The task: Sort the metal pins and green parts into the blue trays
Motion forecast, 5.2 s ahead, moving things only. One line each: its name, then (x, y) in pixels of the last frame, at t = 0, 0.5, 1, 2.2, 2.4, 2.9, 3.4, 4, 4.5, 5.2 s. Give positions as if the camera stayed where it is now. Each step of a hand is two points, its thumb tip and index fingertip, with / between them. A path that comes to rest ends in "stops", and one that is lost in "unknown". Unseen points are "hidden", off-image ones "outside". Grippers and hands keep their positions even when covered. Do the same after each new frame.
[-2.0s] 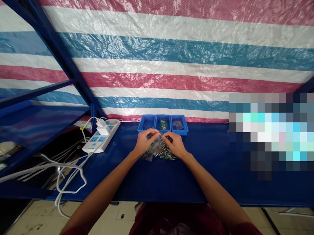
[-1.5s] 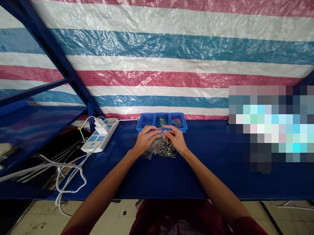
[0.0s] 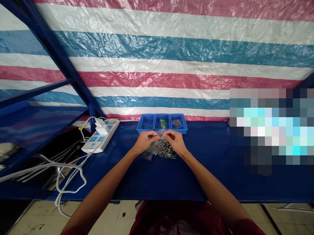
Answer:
small bunch of metal pins: hidden hidden hidden (186, 136) (186, 136) (182, 137) (170, 140) (166, 134) (165, 131) (163, 133)
left hand: (161, 137)/(157, 142) (160, 135)/(159, 137) (156, 132)/(154, 138) (162, 142)/(163, 137) (159, 138)/(161, 138) (157, 136)/(159, 136) (159, 139)/(164, 132) (162, 134)/(164, 131) (162, 132)/(163, 132) (159, 135)/(161, 135)
right hand: (163, 134)/(164, 137) (164, 133)/(165, 137) (162, 138)/(164, 141) (186, 138)/(187, 137) (187, 138)/(186, 138) (183, 138)/(182, 141) (171, 142)/(170, 143) (170, 138)/(167, 138) (168, 130)/(167, 131) (166, 135)/(164, 135)

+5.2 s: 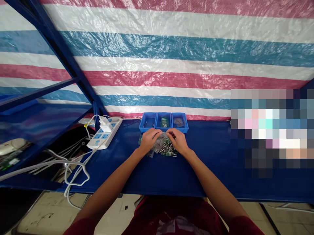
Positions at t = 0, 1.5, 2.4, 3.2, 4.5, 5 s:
small bunch of metal pins: (164, 132) (164, 130) (164, 130) (166, 128) (165, 131) (150, 124)
left hand: (161, 133)/(162, 133) (160, 132)/(161, 130) (161, 130)/(161, 130) (157, 129)/(162, 128) (161, 132)/(161, 135) (152, 123)/(152, 123)

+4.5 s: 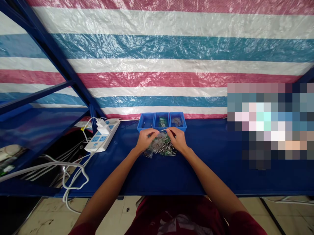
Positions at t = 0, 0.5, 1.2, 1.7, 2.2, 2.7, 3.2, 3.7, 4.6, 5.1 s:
small clear plastic bag: (158, 142) (158, 142) (159, 140) (159, 139) (160, 131) (161, 137) (160, 139) stops
small bunch of metal pins: (163, 131) (148, 124) (146, 122) stops
left hand: (159, 132)/(159, 135) (150, 124)/(151, 123) (161, 140)/(161, 137) (157, 133)/(160, 133) (158, 131)/(158, 127) (161, 133)/(161, 135) (159, 133)/(159, 133) (157, 131)/(160, 130) (159, 133)/(160, 132) (156, 129)/(156, 131)
right hand: (167, 131)/(165, 133) (169, 129)/(167, 132) (168, 131)/(165, 131) (164, 133)/(163, 133) (167, 132)/(162, 128) (165, 132)/(163, 133) (163, 133)/(164, 136) (162, 135)/(163, 136) (163, 133)/(162, 134) (162, 136)/(164, 138)

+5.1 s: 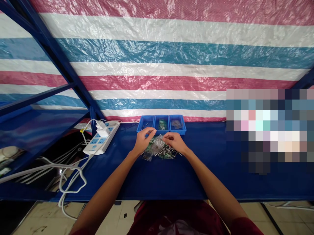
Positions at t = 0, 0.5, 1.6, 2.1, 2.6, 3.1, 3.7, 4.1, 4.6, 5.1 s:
left hand: (156, 132)/(156, 133) (158, 139)/(159, 132) (159, 154)/(157, 137) (160, 154)/(157, 138) (160, 155)/(158, 138) (159, 152)/(159, 150) (159, 149)/(159, 150) (157, 138)/(158, 140) (161, 129)/(161, 132) (158, 132)/(158, 134)
right hand: (162, 139)/(164, 140) (172, 132)/(172, 130) (164, 152)/(167, 135) (164, 151)/(167, 135) (164, 153)/(166, 136) (165, 154)/(165, 137) (165, 154)/(165, 138) (168, 140)/(165, 132) (165, 129)/(164, 132) (165, 132)/(164, 133)

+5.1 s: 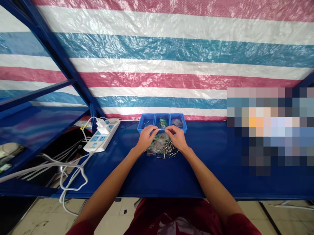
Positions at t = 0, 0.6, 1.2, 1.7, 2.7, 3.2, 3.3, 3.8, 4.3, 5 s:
right hand: (165, 130)/(165, 131) (165, 131)/(164, 133) (165, 132)/(164, 134) (166, 131)/(164, 133) (165, 132)/(163, 131) (165, 132)/(164, 134) (166, 131)/(165, 134) (166, 131)/(164, 133) (166, 131)/(163, 133) (162, 135)/(161, 137)

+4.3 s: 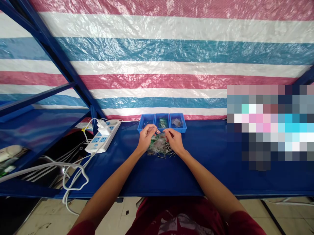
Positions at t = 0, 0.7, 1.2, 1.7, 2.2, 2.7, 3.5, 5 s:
small bunch of metal pins: (160, 131) (159, 134) (162, 131) (163, 129) (159, 133) (148, 119) (148, 124) (148, 124)
left hand: (156, 128)/(158, 129) (158, 130)/(158, 127) (159, 131)/(159, 131) (160, 133)/(162, 131) (158, 130)/(159, 127) (150, 119)/(150, 124) (160, 149)/(158, 141) (155, 132)/(156, 133)

